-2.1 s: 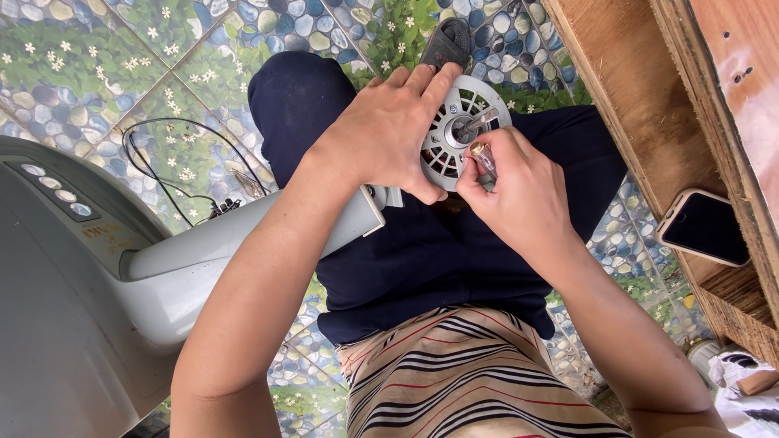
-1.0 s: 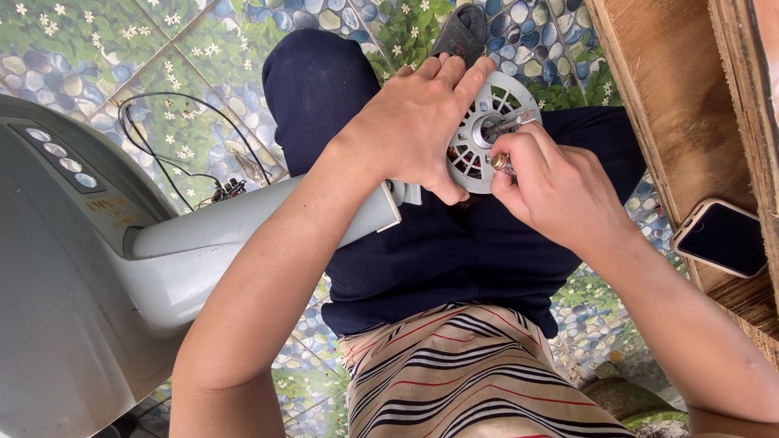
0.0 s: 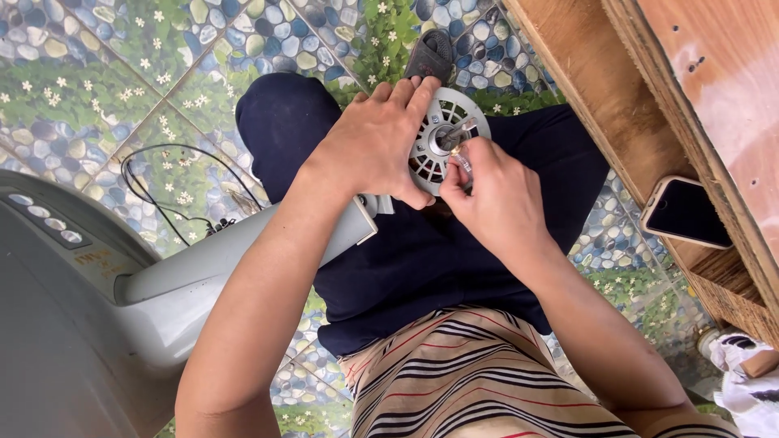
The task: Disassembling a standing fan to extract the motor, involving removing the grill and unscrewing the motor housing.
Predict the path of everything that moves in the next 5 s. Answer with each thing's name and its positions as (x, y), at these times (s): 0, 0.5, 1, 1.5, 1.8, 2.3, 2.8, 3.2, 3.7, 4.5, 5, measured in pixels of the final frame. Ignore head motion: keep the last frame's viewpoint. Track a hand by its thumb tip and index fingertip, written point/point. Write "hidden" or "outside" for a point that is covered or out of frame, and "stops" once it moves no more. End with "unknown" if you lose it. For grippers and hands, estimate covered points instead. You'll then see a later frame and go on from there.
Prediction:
grey electric fan body with motor: (219, 268) (214, 266) (204, 270) (317, 247) (317, 251) (225, 272) (219, 250) (220, 252) (211, 267) (220, 272) (220, 266)
clear-handled screwdriver: (461, 164) (452, 165) (552, 203) outside outside outside (517, 62) (475, 51) (463, 69) (438, 77) (431, 76)
small silver screw: hidden hidden (513, 198) outside outside outside hidden hidden hidden hidden hidden
left hand: (413, 205)/(429, 77) (423, 203)/(420, 77) (420, 207)/(425, 77) (399, 203)/(409, 78) (401, 205)/(406, 80) (413, 202)/(419, 78) (423, 203)/(411, 43) (426, 196)/(404, 66) (428, 196)/(399, 68) (426, 192)/(390, 66) (427, 194)/(389, 65)
right hand: (453, 170)/(466, 159) (456, 167)/(458, 155) (512, 203)/(517, 201) outside outside outside (598, 9)/(574, 59) outside/(517, 46) outside/(502, 65) (513, 13)/(480, 75) (479, 18)/(481, 85)

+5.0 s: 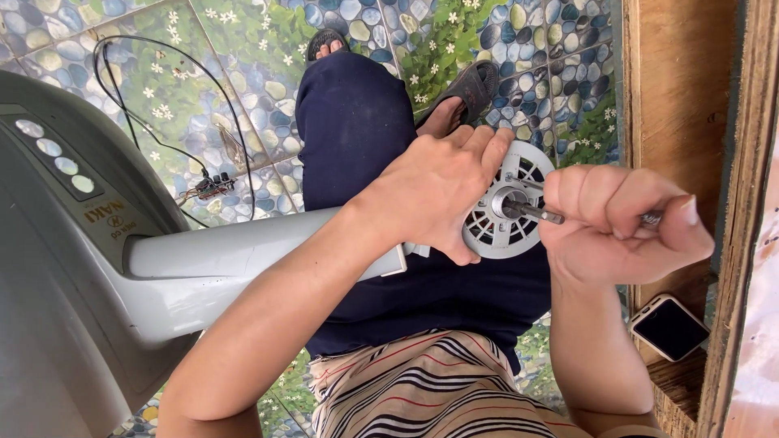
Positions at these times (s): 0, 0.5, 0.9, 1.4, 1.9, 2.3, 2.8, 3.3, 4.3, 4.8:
grey electric fan body with motor: (225, 255) (222, 259) (222, 253) (213, 250) (233, 249) (231, 247) (227, 248) (229, 244) (222, 233) (226, 237)
clear-handled screwdriver: (578, 198) (578, 177) (568, 192) (574, 174) (591, 209) (575, 207) (576, 206) (569, 205) (572, 207) (562, 195)
left hand: (471, 259)/(502, 125) (472, 254)/(496, 125) (471, 256)/(493, 126) (466, 254)/(494, 125) (475, 253)/(507, 130) (477, 256)/(510, 134) (476, 254)/(512, 136) (476, 255)/(512, 140) stops
right hand: (683, 196)/(623, 235) (733, 172)/(642, 191) (685, 195)/(625, 237) (705, 161)/(637, 201) (594, 229)/(610, 196) (635, 217)/(609, 190) (590, 222)/(616, 222) (602, 220)/(618, 209) (585, 216)/(617, 220) (568, 194)/(621, 238)

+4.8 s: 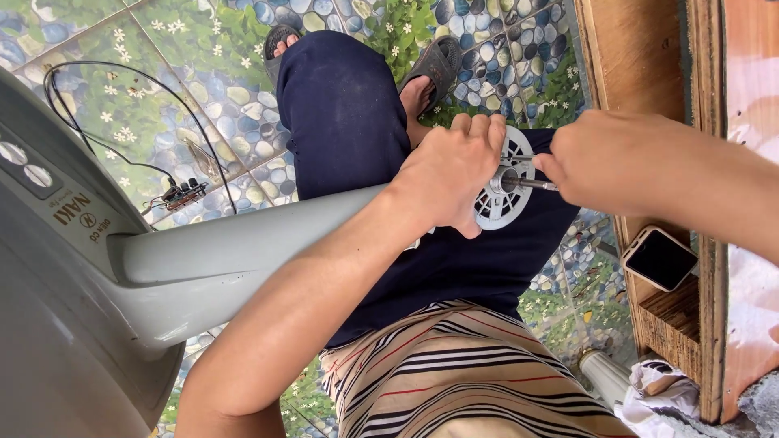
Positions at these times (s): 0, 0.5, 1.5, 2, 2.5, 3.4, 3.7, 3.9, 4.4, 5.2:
grey electric fan body with motor: (219, 249) (246, 254) (252, 295) outside hidden (411, 193) (436, 236) (442, 235) (423, 233) (285, 263)
clear-handled screwdriver: (542, 158) (607, 103) (322, 241) outside hidden (313, 176) (351, 214) (360, 210) (351, 198) (165, 225)
left hand: (467, 222)/(489, 115) (476, 217)/(497, 92) (308, 235)/outside unknown
right hand: (548, 157)/(603, 190) (587, 96)/(632, 107) (269, 278)/(275, 222) unknown

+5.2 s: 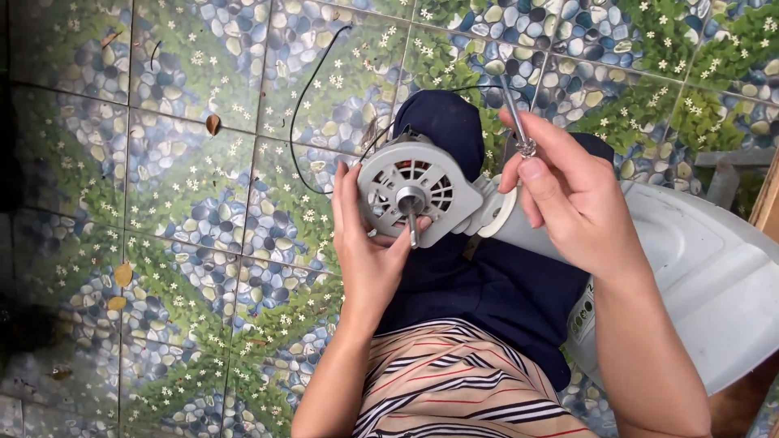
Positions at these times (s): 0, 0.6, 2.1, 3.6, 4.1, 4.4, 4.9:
grey electric fan body with motor: (526, 229) (559, 217) (609, 295) (605, 300) (609, 298) (616, 297) (617, 325)
clear-handled screwdriver: (526, 147) (460, 142) (456, 184) (441, 194) (443, 193) (447, 193) (443, 188)
left hand: (417, 223)/(359, 166) (374, 217)/(344, 174) (427, 240)/(381, 131) (433, 238)/(395, 130) (435, 236)/(399, 127) (436, 237)/(399, 126) (440, 227)/(397, 125)
right hand: (527, 163)/(513, 115) (460, 149)/(452, 125) (484, 190)/(476, 176) (479, 191)/(489, 190) (483, 190)/(491, 186) (485, 191)/(492, 186) (466, 213)/(484, 207)

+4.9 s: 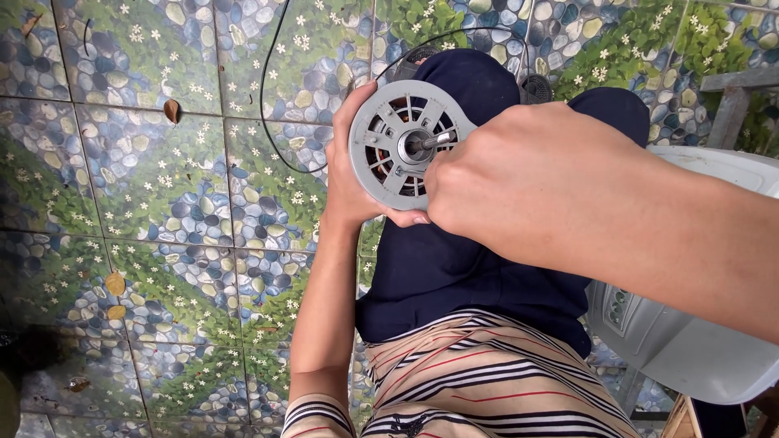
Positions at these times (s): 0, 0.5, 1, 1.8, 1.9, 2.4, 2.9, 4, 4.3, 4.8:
grey electric fan body with motor: (657, 335) (616, 184) (596, 184) (620, 195) (618, 197) (635, 208) (645, 212) (660, 226) (661, 307) (670, 302)
clear-handled screwdriver: (437, 182) (430, 182) (420, 183) (421, 183) (422, 185) (432, 190) (446, 185) (481, 198) (474, 185) (449, 199)
left hand: (436, 214)/(371, 87) (438, 197)/(372, 85) (444, 213)/(371, 84) (448, 214)/(376, 84) (450, 214)/(378, 84) (450, 209)/(377, 79) (453, 210)/(378, 78) (453, 209)/(355, 101) (467, 198)/(422, 150) (459, 245)/(388, 121)
right hand: (469, 204)/(490, 194) (393, 207)/(430, 205) (465, 168)/(478, 220) (541, 134)/(490, 201) (523, 141)/(480, 221) (484, 174)/(531, 224) (570, 151)/(511, 218) (584, 187)/(521, 210) (459, 203)/(514, 178) (487, 189)/(512, 190)

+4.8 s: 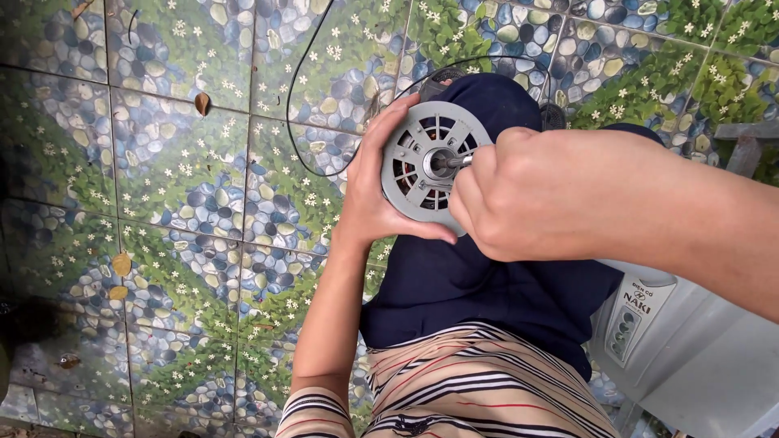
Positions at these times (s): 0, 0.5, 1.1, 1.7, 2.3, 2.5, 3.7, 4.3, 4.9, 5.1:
grey electric fan body with motor: (651, 298) (638, 326) (636, 294) (622, 328) (598, 213) (600, 224) (505, 235) (504, 285) (461, 242) (461, 241)
clear-handled screwdriver: (460, 189) (464, 187) (465, 185) (462, 184) hidden hidden (467, 184) (458, 185) (490, 192) (486, 188)
left hand: (460, 238)/(412, 112) (469, 220)/(420, 110) (474, 219)/(425, 111) (471, 213)/(419, 105) (482, 194)/(453, 172) (474, 173)/(464, 155) (466, 150)/(452, 161) (434, 182)/(439, 165) (432, 212)/(462, 171) (421, 196)/(460, 179)
right hand: (495, 182)/(519, 185) (509, 195)/(514, 193) (512, 183)/(532, 173) (516, 197)/(524, 199) (407, 172)/(425, 203) (388, 181)/(402, 195) (471, 140)/(416, 98) (479, 196)/(498, 153) (503, 198)/(534, 174) (498, 187)/(523, 167)

